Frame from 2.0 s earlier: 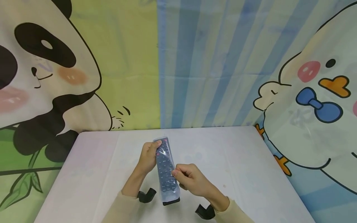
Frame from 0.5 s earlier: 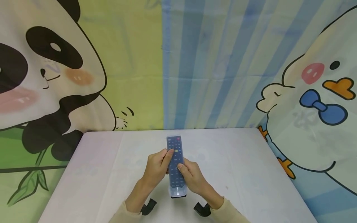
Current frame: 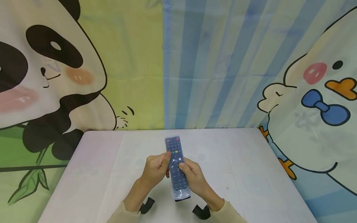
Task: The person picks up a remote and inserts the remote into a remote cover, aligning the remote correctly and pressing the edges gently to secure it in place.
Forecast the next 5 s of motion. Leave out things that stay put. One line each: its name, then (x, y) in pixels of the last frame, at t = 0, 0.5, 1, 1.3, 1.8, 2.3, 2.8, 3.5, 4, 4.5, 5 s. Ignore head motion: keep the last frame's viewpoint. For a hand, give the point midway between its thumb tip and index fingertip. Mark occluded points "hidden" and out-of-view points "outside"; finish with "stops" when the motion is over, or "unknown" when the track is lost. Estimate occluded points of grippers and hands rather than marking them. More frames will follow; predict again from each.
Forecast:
black remote control: (177, 168) (178, 165) (177, 170) (175, 171) (169, 170) (167, 165) (175, 167) (184, 152) (183, 150) (181, 155) (179, 162)
translucent remote cover: (177, 168) (178, 164) (177, 169) (175, 171) (168, 168) (167, 164) (175, 167) (184, 151) (183, 149) (181, 155) (179, 162)
left hand: (170, 162) (169, 163) (167, 165) (169, 166) (162, 161) (164, 151) (171, 157) (175, 171) (175, 174) (169, 153) (170, 156)
right hand: (175, 165) (176, 163) (175, 166) (174, 169) (177, 176) (178, 179) (174, 166) (183, 150) (182, 149) (179, 154) (178, 161)

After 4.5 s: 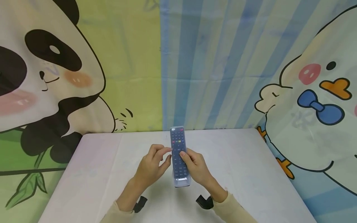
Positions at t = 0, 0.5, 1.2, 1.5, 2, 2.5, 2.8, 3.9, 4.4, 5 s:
black remote control: (180, 156) (178, 162) (178, 165) (178, 164) (178, 166) (175, 170) (172, 172) (171, 165) (171, 164) (181, 156)
translucent remote cover: (180, 156) (178, 163) (178, 165) (178, 164) (178, 167) (175, 171) (172, 172) (171, 165) (171, 165) (181, 157)
left hand: (168, 154) (169, 157) (168, 165) (170, 166) (169, 166) (173, 165) (165, 166) (165, 156) (166, 158) (172, 164)
right hand: (178, 154) (177, 162) (176, 163) (176, 162) (176, 164) (176, 171) (179, 173) (179, 177) (177, 176) (178, 158)

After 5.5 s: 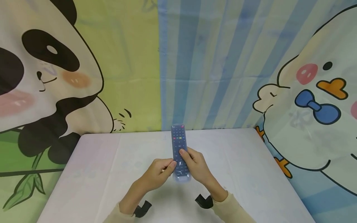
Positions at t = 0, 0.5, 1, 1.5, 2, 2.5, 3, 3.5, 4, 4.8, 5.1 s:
black remote control: (180, 152) (181, 156) (181, 162) (175, 154) (173, 164) (174, 173) (174, 174) (175, 176) (177, 177) (174, 175) (176, 182)
translucent remote cover: (180, 152) (181, 156) (181, 161) (175, 153) (173, 165) (174, 174) (174, 176) (175, 177) (177, 179) (174, 176) (175, 182)
left hand: (173, 170) (175, 164) (177, 166) (172, 161) (170, 161) (172, 164) (175, 164) (177, 168) (179, 170) (177, 175) (176, 186)
right hand: (178, 154) (177, 156) (180, 158) (182, 163) (177, 164) (177, 171) (180, 167) (182, 163) (182, 171) (183, 169) (182, 181)

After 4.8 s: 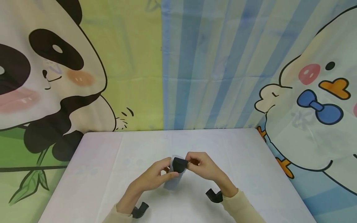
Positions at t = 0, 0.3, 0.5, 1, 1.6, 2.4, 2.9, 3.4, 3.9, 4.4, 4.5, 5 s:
black remote control: (176, 173) (177, 179) (176, 178) (174, 174) (176, 164) (183, 175) (184, 177) (189, 185) (185, 186) (185, 185) (183, 185) (182, 186)
translucent remote cover: (175, 173) (176, 180) (175, 179) (174, 174) (176, 164) (183, 175) (184, 177) (189, 185) (185, 186) (185, 185) (183, 185) (182, 186)
left hand: (178, 173) (178, 183) (177, 180) (174, 174) (174, 165) (182, 170) (177, 172) (175, 177) (171, 174) (170, 165) (168, 165) (164, 167)
right hand: (185, 167) (184, 179) (184, 173) (189, 158) (185, 159) (184, 160) (183, 163) (184, 167) (184, 166) (182, 169) (181, 170) (178, 168)

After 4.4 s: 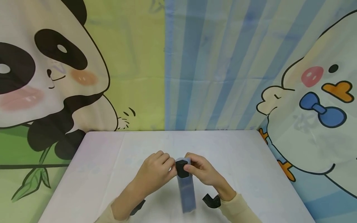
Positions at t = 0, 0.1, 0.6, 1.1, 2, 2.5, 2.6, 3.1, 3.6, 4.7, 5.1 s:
black remote control: (186, 186) (184, 186) (183, 186) (177, 179) (173, 172) (174, 177) (174, 177) (172, 181) (172, 177) (181, 178) (179, 175)
translucent remote cover: (186, 186) (184, 186) (183, 186) (177, 179) (173, 172) (174, 177) (174, 177) (172, 181) (172, 177) (181, 178) (179, 175)
left hand: (171, 166) (169, 165) (165, 167) (168, 165) (175, 168) (179, 170) (178, 169) (176, 172) (175, 171) (166, 165) (169, 166)
right hand: (183, 170) (182, 170) (179, 169) (175, 163) (182, 160) (182, 162) (181, 162) (181, 171) (179, 170) (178, 164) (178, 158)

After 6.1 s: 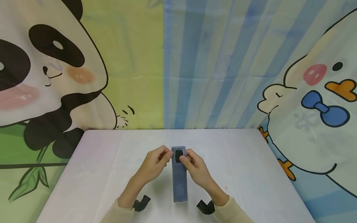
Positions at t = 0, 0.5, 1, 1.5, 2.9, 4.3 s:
black remote control: (180, 174) (178, 184) (175, 180) (175, 182) (176, 160) (179, 161)
translucent remote cover: (180, 174) (178, 184) (175, 180) (175, 182) (176, 160) (179, 161)
left hand: (170, 158) (166, 164) (170, 164) (171, 166) (170, 159) (175, 164)
right hand: (178, 159) (175, 166) (178, 164) (178, 165) (177, 169) (183, 159)

